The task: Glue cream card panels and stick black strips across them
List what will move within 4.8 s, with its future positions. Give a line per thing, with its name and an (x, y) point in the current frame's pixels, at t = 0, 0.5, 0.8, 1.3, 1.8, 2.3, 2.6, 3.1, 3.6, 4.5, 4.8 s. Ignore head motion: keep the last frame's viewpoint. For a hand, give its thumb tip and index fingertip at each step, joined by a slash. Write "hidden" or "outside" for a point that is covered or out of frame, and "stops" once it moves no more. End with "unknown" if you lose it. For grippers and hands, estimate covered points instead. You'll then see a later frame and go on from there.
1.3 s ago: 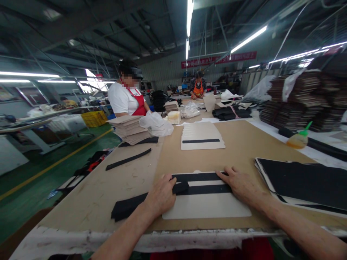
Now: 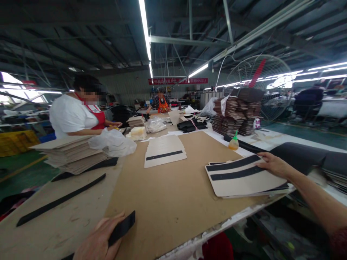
bundle of black strips: (106, 242) (84, 239) (122, 184) (126, 183) outside outside outside outside outside outside outside
cream card panel: (244, 177) (227, 175) (218, 174) stops
black strip: (236, 164) (223, 165) (213, 166) stops
cream card panel: (165, 152) (165, 152) (165, 152) (166, 160) (162, 219) (165, 222) stops
black strip: hidden hidden hidden hidden hidden hidden hidden outside (191, 202) (136, 208) (136, 208)
left hand: (120, 232)/(126, 216) (118, 221)/(127, 210) (142, 174)/(143, 172) (148, 172)/(146, 172) outside outside outside outside outside (119, 254)/(124, 233) (120, 253)/(124, 234)

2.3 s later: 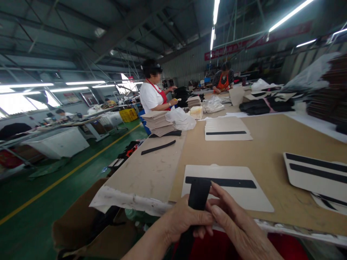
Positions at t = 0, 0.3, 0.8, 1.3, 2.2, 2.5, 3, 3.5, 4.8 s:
bundle of black strips: (192, 218) (197, 213) (204, 217) (175, 223) (171, 189) (171, 188) (171, 189) (170, 186) (167, 186)
black strip: hidden hidden (212, 199) (278, 182) (200, 168) (199, 168) (199, 168) (211, 165) (215, 167)
left hand: (217, 218)/(215, 219) (222, 211)/(219, 216) (230, 215)/(229, 220) (190, 235)/(189, 232) (191, 190)/(193, 180) (191, 190)/(193, 180) (191, 190)/(192, 180) (193, 187)/(192, 178) (187, 185)/(192, 178)
right hand: (214, 208)/(209, 184) (215, 201)/(211, 180) (218, 202)/(215, 212) (265, 148)/(263, 155) (194, 167)/(194, 167) (195, 167)/(194, 166) (195, 168)/(193, 167) (213, 167)/(209, 162) (243, 168)/(246, 168)

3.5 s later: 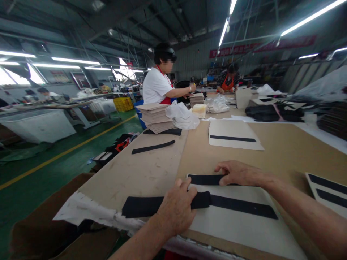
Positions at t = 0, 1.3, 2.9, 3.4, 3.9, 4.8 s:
bundle of black strips: (165, 204) (161, 204) (153, 209) (196, 195) (240, 181) (296, 233)
cream card panel: (234, 213) (234, 213) (225, 207) (238, 189) outside outside
black strip: (220, 180) (223, 182) (230, 188) (277, 199) hidden hidden
left hand: (195, 208)/(194, 194) (187, 204)/(194, 193) (184, 199)/(188, 189) unknown
right hand: (222, 183)/(215, 174) (258, 187)/(260, 187) outside/(218, 204) (261, 214)/(255, 208) outside outside

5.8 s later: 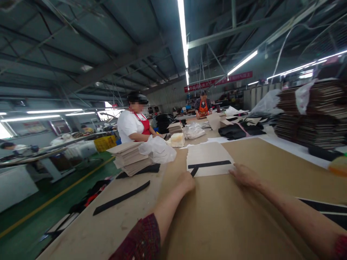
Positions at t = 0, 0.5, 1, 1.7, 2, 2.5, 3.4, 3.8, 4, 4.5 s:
bundle of black strips: (210, 230) (176, 221) outside outside hidden hidden outside outside outside outside
cream card panel: (211, 176) (212, 193) outside outside stops
black strip: hidden hidden hidden hidden outside outside (175, 243) (174, 244) (175, 244) (189, 237)

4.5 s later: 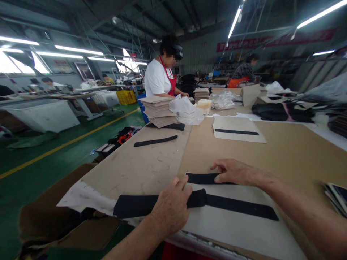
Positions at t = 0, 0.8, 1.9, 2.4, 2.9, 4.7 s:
bundle of black strips: (159, 203) (155, 203) (158, 197) (178, 191) (172, 191) hidden
cream card panel: (233, 212) (233, 212) (233, 212) (218, 202) (216, 203) outside
black strip: (217, 178) (220, 183) (220, 182) (219, 181) (225, 185) outside
left hand: (188, 205)/(190, 193) (184, 202)/(190, 192) (192, 192)/(195, 181) (186, 192)/(189, 180) (189, 190)/(188, 178) unknown
right hand: (218, 181)/(213, 173) (258, 189)/(258, 188) (275, 201)/(251, 187) (266, 227)/(257, 197) outside/(217, 208) outside

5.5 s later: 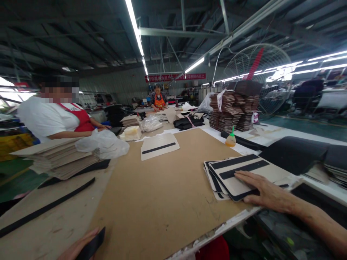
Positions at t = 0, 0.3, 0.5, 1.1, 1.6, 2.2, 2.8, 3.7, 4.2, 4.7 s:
bundle of black strips: hidden outside (55, 250) (127, 172) (70, 255) outside outside outside outside outside
cream card panel: (247, 173) (250, 174) (234, 172) (234, 172) (234, 172) (234, 172) (234, 172) hidden hidden hidden
black strip: (236, 160) (238, 162) (226, 164) (226, 164) (226, 164) (226, 164) (226, 164) hidden hidden hidden
cream card panel: (159, 146) (159, 146) (159, 146) (160, 147) (155, 187) (145, 236) (151, 236) stops
black strip: hidden hidden hidden hidden hidden hidden hidden (162, 223) (141, 213) (121, 220)
right hand: (245, 197)/(234, 175) (235, 195)/(224, 175) (204, 175)/(197, 161) (173, 151)/(177, 152) (179, 202)/(182, 188) outside/(166, 240) outside/(125, 236) (156, 184)/(156, 186) (108, 221)/(110, 220) (111, 225)/(109, 226)

